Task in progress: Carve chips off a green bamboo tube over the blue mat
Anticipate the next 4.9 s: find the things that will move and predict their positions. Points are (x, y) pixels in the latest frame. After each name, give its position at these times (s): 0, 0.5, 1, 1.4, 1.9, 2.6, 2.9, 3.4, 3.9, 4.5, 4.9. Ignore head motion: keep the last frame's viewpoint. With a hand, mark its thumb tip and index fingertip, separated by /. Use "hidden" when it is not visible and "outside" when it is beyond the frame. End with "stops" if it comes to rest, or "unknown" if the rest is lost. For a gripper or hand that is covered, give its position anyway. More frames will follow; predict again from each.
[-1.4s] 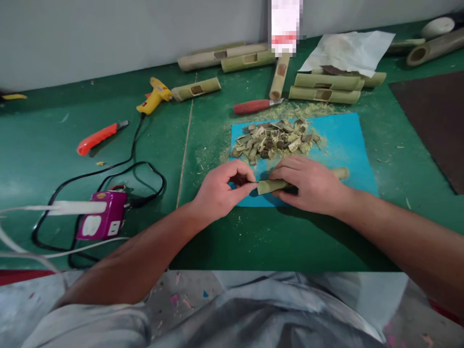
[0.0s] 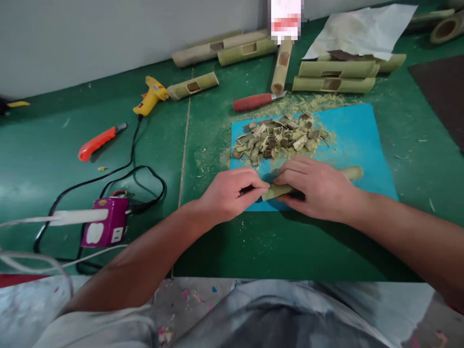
small dark sandpaper piece: (265, 189) (259, 192) (268, 188) (258, 192) (267, 188) (259, 190) (257, 183) (256, 186) (262, 193) stops
left hand: (262, 190)/(264, 195) (262, 190)/(259, 197) (262, 192)/(259, 199) (262, 190)/(257, 197) (263, 191)/(259, 197) (259, 194)/(264, 190) (256, 183)/(256, 187) (258, 186)/(259, 188) (264, 195)/(265, 193) (261, 197)/(264, 195) (263, 199)/(266, 194)

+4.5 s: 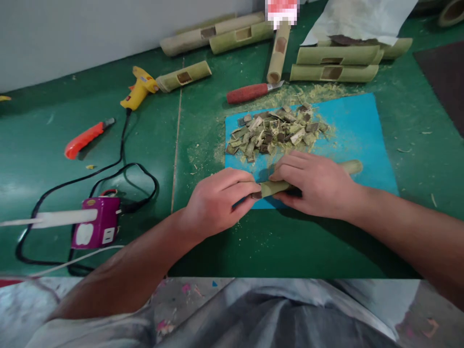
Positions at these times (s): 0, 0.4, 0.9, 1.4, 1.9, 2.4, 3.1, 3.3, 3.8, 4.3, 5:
small dark sandpaper piece: (257, 193) (259, 190) (261, 188) (255, 195) (264, 186) (257, 190) (268, 183) (258, 189) (263, 186) (261, 190) (257, 191)
left hand: (257, 194)/(261, 192) (259, 196)/(263, 191) (262, 190)/(264, 193) (261, 191)/(263, 192) (262, 190)/(259, 195) (263, 191)/(262, 193) (267, 190)/(259, 194) (266, 187)/(259, 192) (267, 191)/(260, 195) (267, 193)/(262, 195) (261, 193)/(262, 192)

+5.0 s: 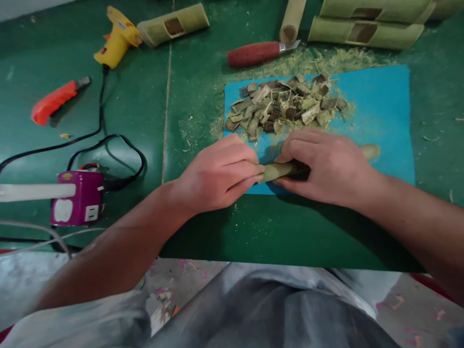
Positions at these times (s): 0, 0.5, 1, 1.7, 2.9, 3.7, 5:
left hand: (265, 177)/(265, 176) (267, 177)/(262, 181) (267, 176)/(264, 178) (266, 173)/(261, 178) (265, 173)/(262, 178) (257, 166)/(262, 169) (252, 170)/(260, 173)

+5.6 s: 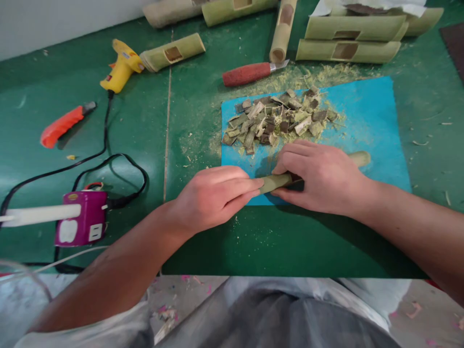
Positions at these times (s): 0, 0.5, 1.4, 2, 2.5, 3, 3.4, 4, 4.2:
small dark sandpaper piece: (260, 187) (261, 186) (266, 182) (258, 166) (267, 174) (269, 181) (269, 175) (257, 173) (261, 182)
left hand: (255, 190)/(264, 187) (256, 191)/(263, 193) (260, 188)/(262, 189) (251, 165)/(256, 170) (262, 176)/(263, 177) (272, 187)/(257, 195) (268, 181)/(266, 165) (254, 175)/(260, 174) (259, 185)/(264, 183)
right hand: (278, 187)/(282, 180) (278, 187)/(284, 181) (277, 188)/(283, 180) (273, 187)/(277, 177) (277, 177)/(274, 174) (277, 190)/(260, 192) (279, 179)/(276, 185) (273, 186)/(277, 175) (273, 187)/(280, 179)

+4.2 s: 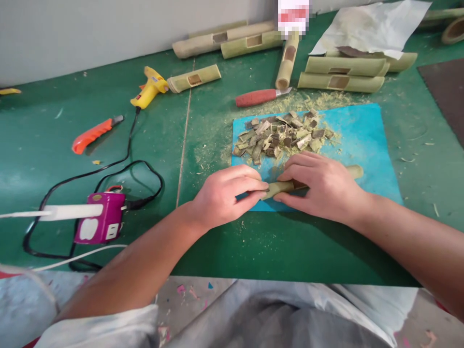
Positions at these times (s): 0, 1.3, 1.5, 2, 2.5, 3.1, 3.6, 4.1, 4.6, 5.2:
left hand: (264, 192)/(269, 191) (263, 190)/(261, 198) (265, 191)/(262, 199) (266, 191)/(262, 199) (266, 191)/(265, 200) (265, 189)/(263, 198) (265, 188)/(259, 196) (264, 188)/(260, 196) (263, 195)/(262, 203) (260, 197)/(263, 199)

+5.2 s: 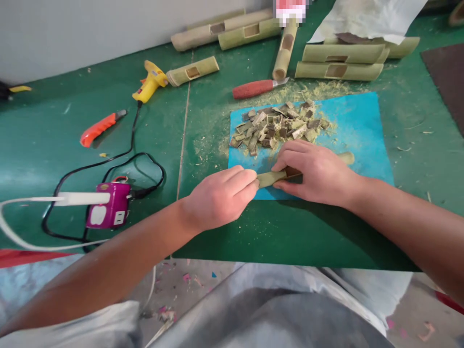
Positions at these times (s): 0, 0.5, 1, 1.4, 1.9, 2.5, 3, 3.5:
small dark sandpaper piece: (257, 181) (266, 175) (254, 180) (259, 180) (263, 177) (256, 179) (269, 174) (261, 176)

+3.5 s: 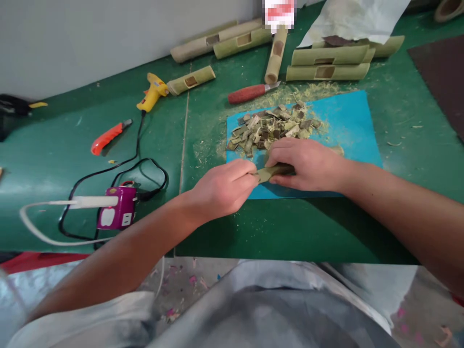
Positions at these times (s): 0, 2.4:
left hand: (256, 182)/(256, 187) (249, 159)/(254, 157)
right hand: (272, 180)/(277, 174) (325, 36)/(369, 14)

